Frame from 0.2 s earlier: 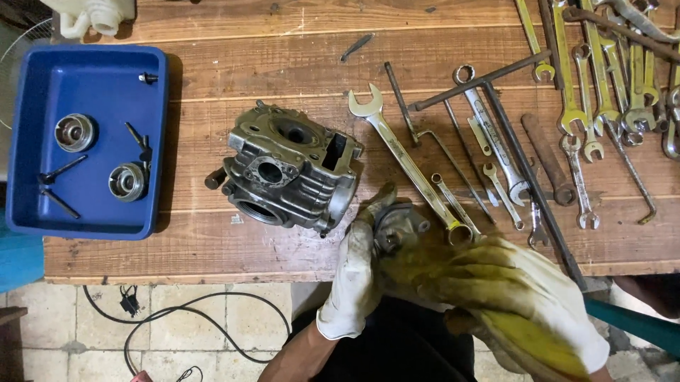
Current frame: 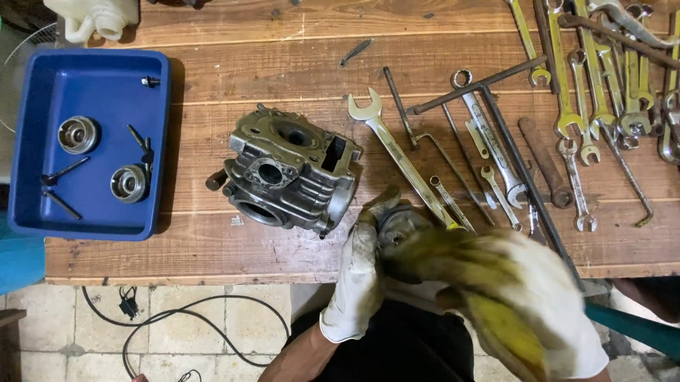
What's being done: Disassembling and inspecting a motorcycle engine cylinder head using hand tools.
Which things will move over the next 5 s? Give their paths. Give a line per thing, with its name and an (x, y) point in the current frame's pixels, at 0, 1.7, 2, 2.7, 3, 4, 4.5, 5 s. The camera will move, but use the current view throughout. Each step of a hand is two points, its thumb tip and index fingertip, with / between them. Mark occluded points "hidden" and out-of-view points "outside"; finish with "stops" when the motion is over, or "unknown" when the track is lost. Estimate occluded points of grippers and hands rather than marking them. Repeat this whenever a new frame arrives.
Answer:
dirty paintbrush: (487, 295) (500, 275) (517, 281) (533, 246) (560, 260) (501, 321) (551, 286) (540, 290)
metal intake manifold with black rubber boot: (402, 233) (396, 244) (397, 246) (423, 243) (428, 254) (407, 238) (415, 243) (402, 241)
left hand: (366, 221)/(390, 188) (373, 216)/(397, 215) (380, 221)/(404, 207) (399, 235)/(399, 207) (414, 251)/(416, 219) (385, 219)/(388, 212) (398, 231)/(387, 219) (379, 222)/(379, 204)
right hand: (443, 300)/(429, 268) (504, 263)/(473, 254) (544, 286)/(547, 276) (502, 243)/(532, 232) (615, 280)/(595, 259) (471, 348)/(451, 314) (543, 307)/(542, 291) (548, 246)/(553, 256)

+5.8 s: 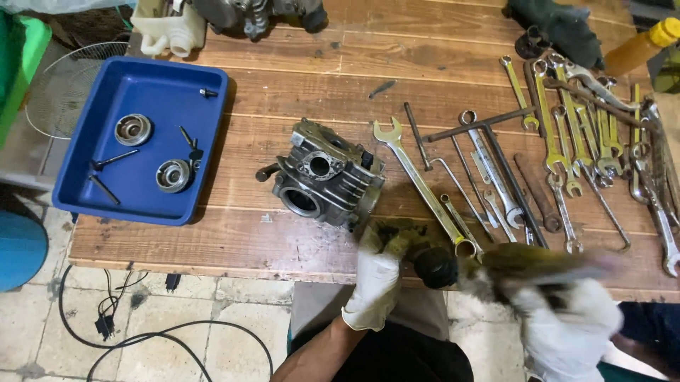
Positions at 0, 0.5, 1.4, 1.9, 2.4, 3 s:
dirty paintbrush: (533, 267) (515, 211) (490, 199) stops
metal intake manifold with black rubber boot: (422, 257) (424, 260) (427, 271) (436, 278) (430, 267) (436, 266)
finned engine cylinder head: (327, 177) (327, 177) (327, 177) (327, 177) (324, 178) (321, 163)
left hand: (413, 229)/(414, 224) (413, 237)/(412, 224) (445, 297)/(421, 242) (339, 232)/(252, 203) (374, 192)/(275, 170) (345, 192)/(268, 139)
right hand: (518, 283)/(537, 260) (513, 216)/(517, 181) (472, 284)/(429, 259) (437, 313)/(442, 253) (435, 249)/(423, 264) (444, 257)/(434, 254)

